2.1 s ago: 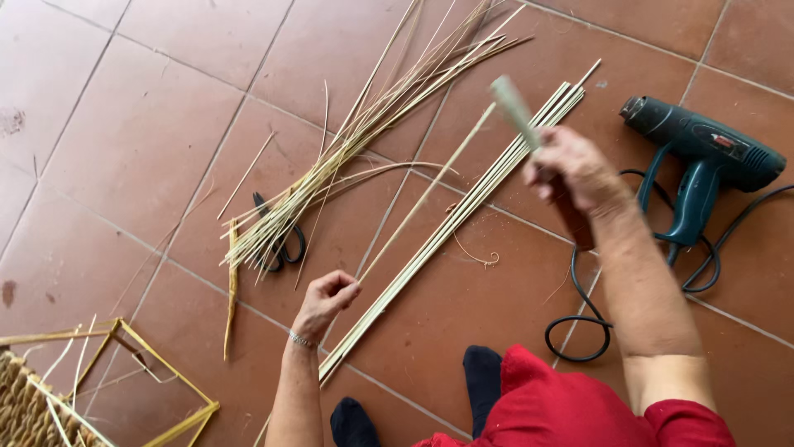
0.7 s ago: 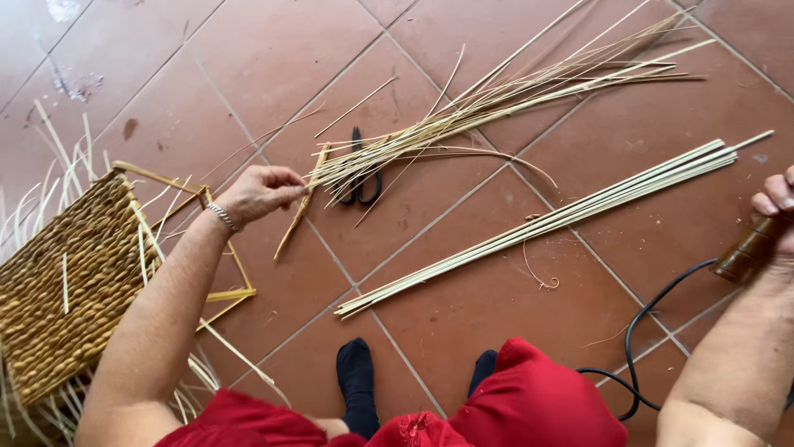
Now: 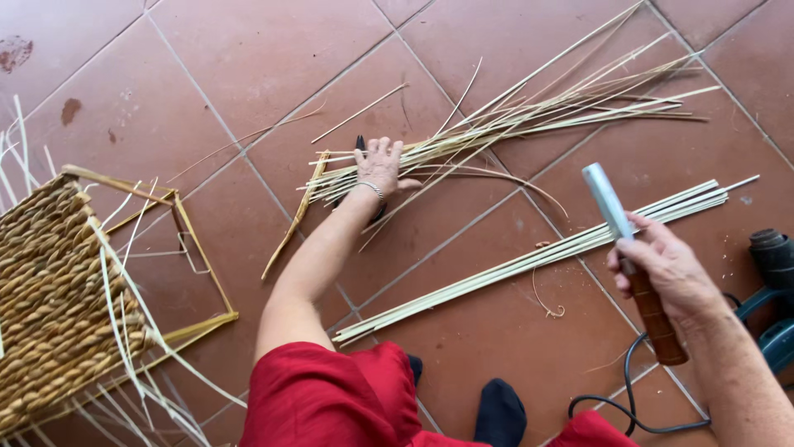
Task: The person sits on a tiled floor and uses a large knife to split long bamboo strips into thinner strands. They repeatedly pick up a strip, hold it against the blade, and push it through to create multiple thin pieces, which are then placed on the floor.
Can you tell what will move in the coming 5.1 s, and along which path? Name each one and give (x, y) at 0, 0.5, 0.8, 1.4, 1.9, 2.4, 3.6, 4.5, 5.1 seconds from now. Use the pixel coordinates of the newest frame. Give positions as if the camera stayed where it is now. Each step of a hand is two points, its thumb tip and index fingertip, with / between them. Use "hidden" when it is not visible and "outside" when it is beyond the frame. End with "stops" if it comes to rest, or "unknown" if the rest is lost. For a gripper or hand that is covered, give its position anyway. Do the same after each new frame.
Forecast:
large knife with wooden handle: (633, 263) (570, 259) (578, 264) (577, 272) (576, 279) (472, 237) (457, 224) (473, 238) (457, 239)
tied bundle of thin bamboo strands: hidden hidden hidden hidden (428, 145) (416, 140) (432, 138) (416, 111) (456, 120)
loose bunch of long bamboo strips: (496, 128) (513, 120) (530, 118) (535, 119) (524, 123) stops
left hand: (416, 189)/(399, 146) (435, 176)/(443, 159) (451, 141)/(450, 140) (466, 136)/(463, 132) (404, 151)/(400, 129) (397, 152)/(399, 138) (399, 157)/(393, 152) (412, 157)/(410, 159) (447, 168)/(440, 172)
right hand: (624, 243)/(620, 217) (553, 239)/(552, 222) (565, 241)/(562, 226) unknown

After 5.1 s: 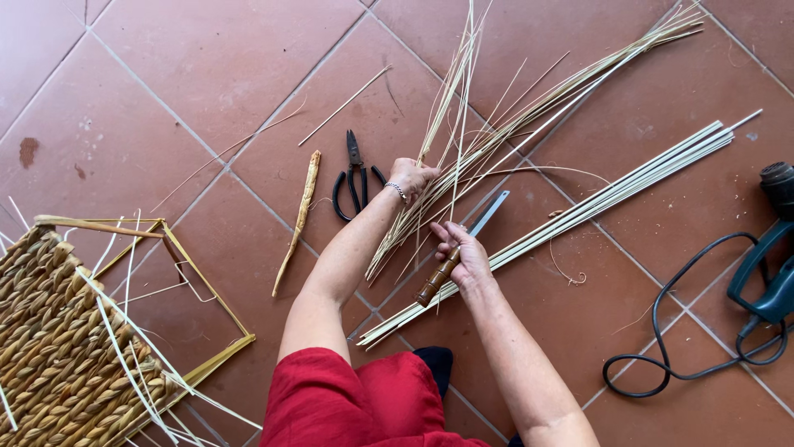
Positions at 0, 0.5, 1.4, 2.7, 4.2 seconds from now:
large knife with wooden handle: (464, 247) (430, 256) (510, 253) (539, 262) (504, 119)
tied bundle of thin bamboo strands: (438, 118) (430, 116) (460, 114) (503, 91) (442, 80)
long pale bamboo strand: (462, 137) (448, 147) (538, 141) (560, 133) (537, 56)
left hand: (439, 171)/(431, 176) (437, 171)/(432, 174) (435, 166)/(432, 165) (489, 138)/(470, 132) (441, 138)/(439, 140)
right hand: (450, 222)/(450, 224) (420, 212)/(430, 209) (492, 235)/(497, 229) (528, 241)/(532, 232) (476, 103)/(477, 109)

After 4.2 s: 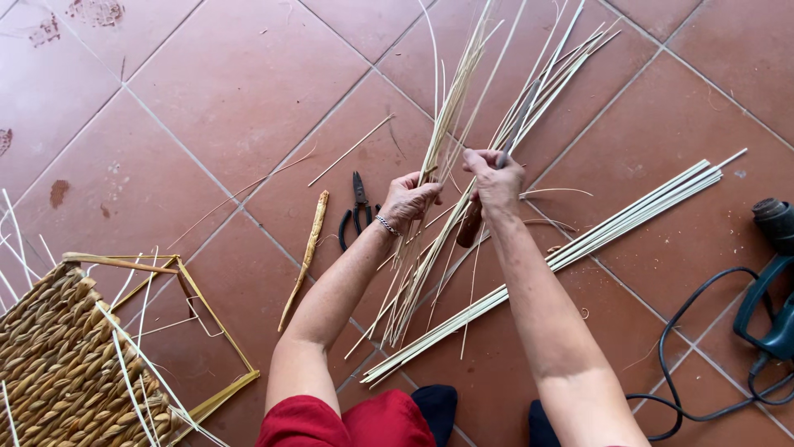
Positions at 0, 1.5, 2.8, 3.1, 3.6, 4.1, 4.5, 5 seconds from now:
large knife with wooden handle: (499, 168) (578, 190) (630, 192) (640, 193) (634, 188) (623, 169) (580, 140) (583, 173)
tied bundle of thin bamboo strands: (440, 130) (408, 162) (226, 220) (184, 260) (237, 233) (260, 220) (271, 218) (196, 181)
long pale bamboo strand: (527, 112) (541, 162) (587, 237) (539, 217) hidden hidden hidden hidden
left hand: (439, 184)/(437, 185) (404, 215)/(413, 218) (257, 247)/(266, 243) (240, 271)/(243, 264) (282, 259)/(280, 251) (283, 240)/(279, 240) (303, 256)/(297, 256) (212, 212)/(213, 213)
right hand: (472, 153)/(473, 158) (550, 173)/(546, 171) (611, 97)/(618, 92) (578, 113)/(588, 105) (568, 121)/(580, 108) (559, 128)/(571, 112) (534, 126)/(541, 116) (529, 127)/(530, 120)

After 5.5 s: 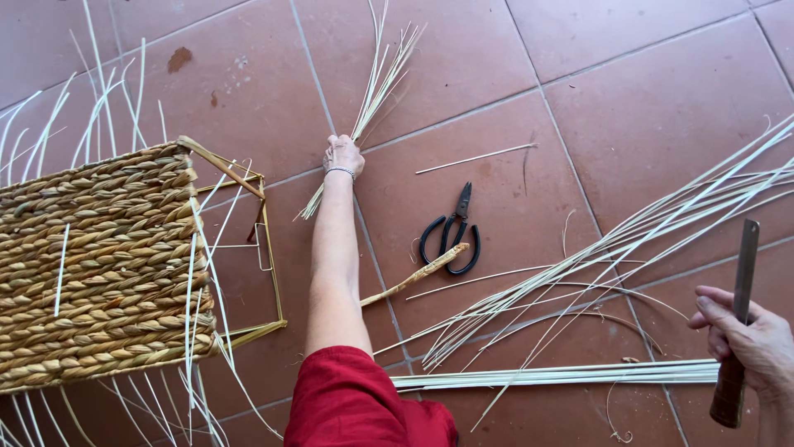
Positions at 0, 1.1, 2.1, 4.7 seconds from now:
large knife with wooden handle: (738, 323) (726, 309) (709, 266) (690, 294)
tied bundle of thin bamboo strands: (362, 124) (424, 131) (431, 196) (391, 161)
short thin bamboo stick: (475, 158) (452, 109) hidden hidden
left hand: (357, 147)/(348, 140) (433, 174)/(432, 169) (422, 256)/(431, 252) (591, 340)/(588, 291)
right hand: (704, 301)/(701, 290) (688, 294)/(693, 272) (681, 253)/(660, 250) (713, 234)/(710, 228)

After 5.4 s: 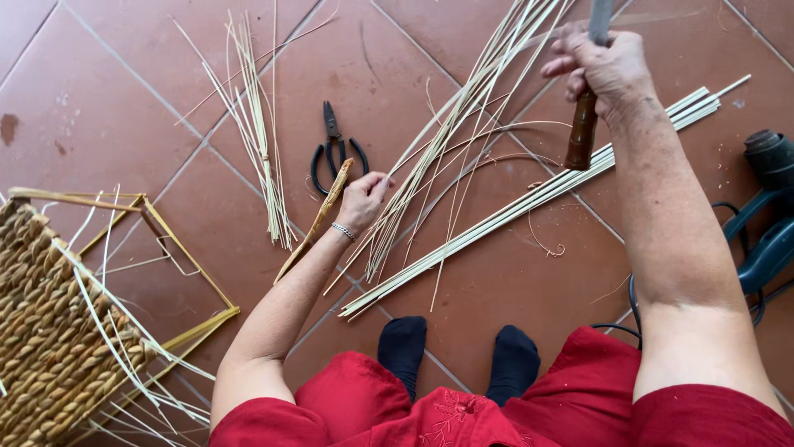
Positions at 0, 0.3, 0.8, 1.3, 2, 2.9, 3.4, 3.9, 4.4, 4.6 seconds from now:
large knife with wooden handle: (593, 62) (609, 91) (587, 124) (531, 183) (540, 178) (509, 122) (718, 147) (680, 109) (498, 103) (421, 161)
loose bunch of long bamboo strips: (447, 124) (444, 130) (411, 127) (352, 124) stops
curved thin bamboo shaving: (496, 129) (496, 129) (496, 129) (496, 129) (505, 75) (487, 97) (594, 118) (579, 140) (354, 113) (256, 101)
left hand: (387, 183)/(393, 186) (400, 214)/(388, 210) (384, 195)/(377, 197) (427, 167)/(421, 164) (446, 137)/(445, 129) (453, 144)/(448, 143) (439, 187)/(437, 182) (444, 168)/(440, 166) (365, 150)/(368, 150) (286, 141)/(295, 145)
right hand: (569, 30)/(566, 43) (577, 74)/(578, 79) (558, 120)/(558, 124) (519, 165)/(510, 170) (519, 165)/(517, 164) (484, 113)/(487, 114) (735, 92)/(737, 89) (643, 89)/(651, 90) (469, 90)/(470, 91) (401, 166)/(404, 165)

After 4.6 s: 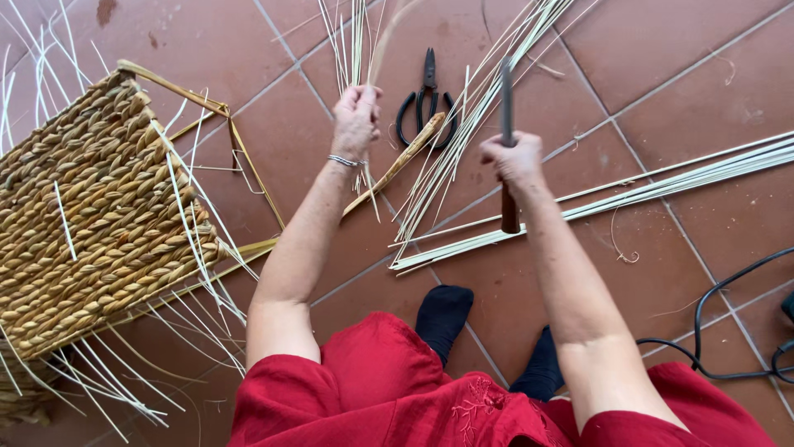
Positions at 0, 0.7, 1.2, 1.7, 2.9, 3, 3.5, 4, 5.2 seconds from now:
large knife with wooden handle: (509, 143) (502, 156) (498, 164) (594, 145) (499, 160) (499, 160) (511, 166) (536, 171) (597, 120)
loose bunch of long bamboo strips: (471, 114) (471, 114) (471, 114) (471, 114) (471, 114) (471, 114) (471, 114) (511, 77) (670, 423)
thick dried yellow stalk: (397, 165) (397, 165) (397, 165) (394, 167) (354, 159) (319, 162) (285, 178) stops
short pale bamboo piece: (465, 93) (451, 117) (455, 130) (538, 119) hidden hidden hidden hidden hidden
left hand: (373, 92)/(380, 98) (332, 113)/(330, 118) (420, 144)/(405, 139) (458, 165)/(443, 164) (348, 154)/(345, 149) (316, 153)/(312, 148) (464, 131)/(440, 104) (482, 134)/(477, 122) (521, 153)/(516, 135)
right hand: (486, 144)/(489, 143) (455, 172)/(462, 173) (472, 169)/(477, 162) (551, 151)/(559, 135) (476, 149)/(481, 150) (478, 149)/(482, 150) (496, 149)/(493, 152) (523, 149)/(517, 150) (529, 152)/(558, 100)

